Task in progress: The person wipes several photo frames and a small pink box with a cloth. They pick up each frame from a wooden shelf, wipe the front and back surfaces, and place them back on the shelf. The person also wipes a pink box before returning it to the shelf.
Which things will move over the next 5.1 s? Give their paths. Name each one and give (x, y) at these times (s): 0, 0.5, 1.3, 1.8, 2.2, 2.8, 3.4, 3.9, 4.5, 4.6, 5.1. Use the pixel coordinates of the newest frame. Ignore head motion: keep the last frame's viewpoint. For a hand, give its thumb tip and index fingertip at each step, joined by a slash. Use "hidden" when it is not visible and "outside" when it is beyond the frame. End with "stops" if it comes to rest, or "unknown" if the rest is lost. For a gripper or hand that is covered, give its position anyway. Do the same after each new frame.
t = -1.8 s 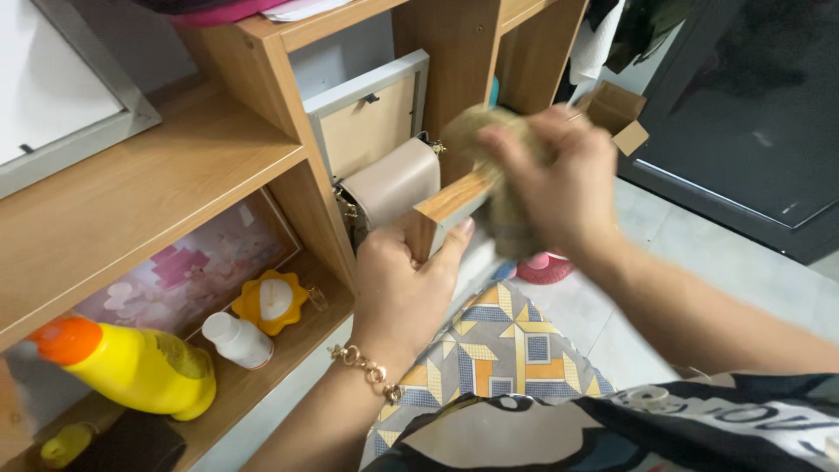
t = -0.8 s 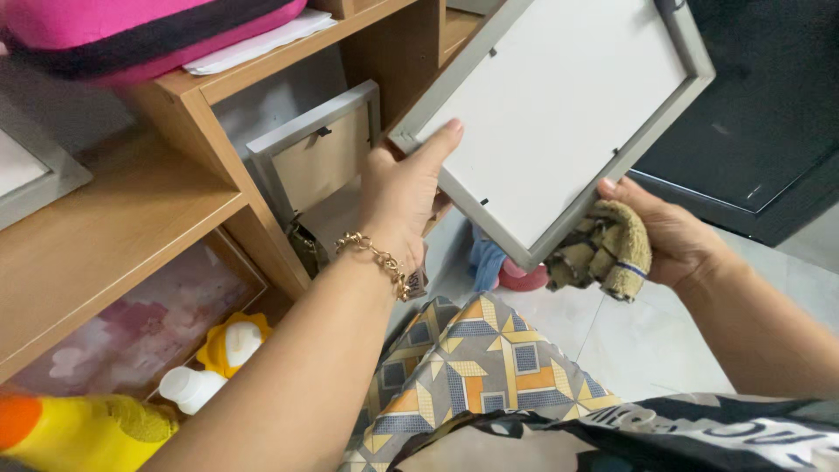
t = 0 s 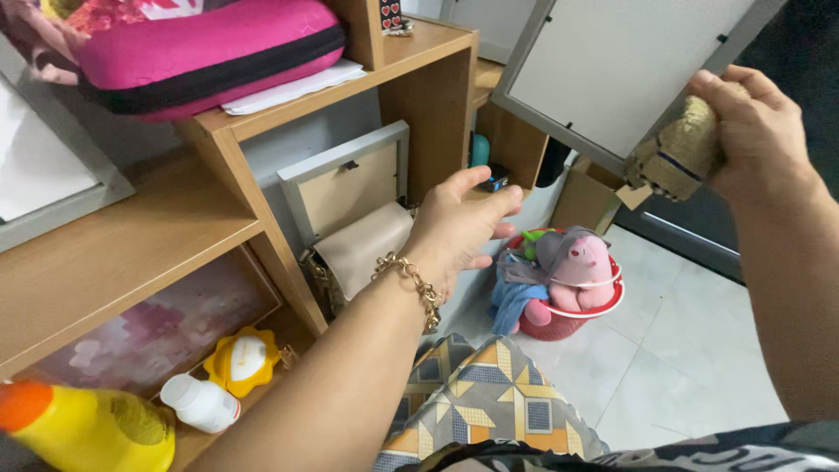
olive-green cloth: (679, 151) (624, 73) (545, 38) (422, 152) (214, 341) hidden hidden hidden hidden hidden outside
gray-edged photo frame with white back: (627, 63) (566, 16) (489, 12) (513, 54) hidden hidden hidden hidden hidden hidden hidden
left hand: (519, 191)/(487, 171) (474, 174)/(448, 161) (447, 173)/(427, 164) (353, 208)/(345, 204) outside unknown
right hand: (703, 81)/(710, 74) (638, 4)/outside outside (398, 109)/(408, 86) (94, 312)/(80, 245) unknown

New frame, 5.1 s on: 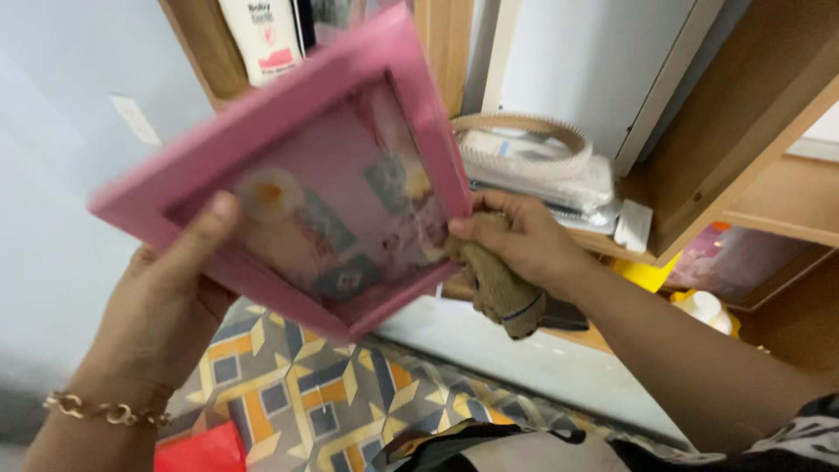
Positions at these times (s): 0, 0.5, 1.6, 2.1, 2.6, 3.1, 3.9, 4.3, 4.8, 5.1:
olive-green cloth: (501, 278) (499, 319) (502, 313) (525, 300) (429, 347) (457, 376) (458, 325) (436, 327) (456, 335) (417, 315)
pink photo frame: (315, 190) (360, 354) (442, 367) (418, 390) (390, 341) (416, 366) (439, 392) (412, 378) (438, 403) (402, 392)
left hand: (219, 209)/(245, 200) (351, 326)/(350, 319) (462, 330)/(457, 327) (420, 305)/(420, 307) (388, 254)/(368, 265) (416, 319)/(380, 295) (413, 310)/(425, 314) (378, 295)/(406, 306) (392, 314)/(420, 328) (370, 294)/(405, 307)
right hand: (454, 227)/(443, 218) (459, 256)/(465, 253) (506, 269)/(510, 265) (547, 245)/(534, 255) (404, 294)/(394, 282) (440, 326)/(429, 339) (446, 290)/(444, 272) (420, 298)/(415, 277) (433, 291)/(430, 287) (421, 310)/(415, 296)

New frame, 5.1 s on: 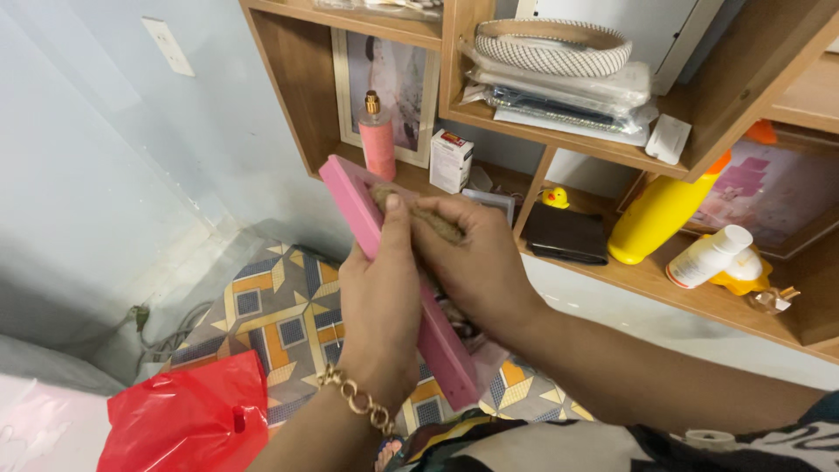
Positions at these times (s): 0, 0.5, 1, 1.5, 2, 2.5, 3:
olive-green cloth: (430, 236) (432, 253) (435, 241) (441, 231) (454, 222) (464, 229) (484, 234)
pink photo frame: (417, 286) (418, 293) (417, 285) (404, 267) (404, 261) (421, 265) (459, 267)
left hand: (397, 185)/(423, 215) (380, 200)/(413, 219) (372, 196)/(404, 221) (343, 181)/(384, 201) (341, 169)/(381, 186) (360, 176)/(396, 193) (412, 178)/(435, 202)
right hand: (436, 228)/(429, 220) (422, 233)/(417, 222) (418, 215)/(414, 211) (415, 200)/(416, 179) (424, 186)/(429, 176) (438, 193)/(442, 186) (475, 208)/(484, 200)

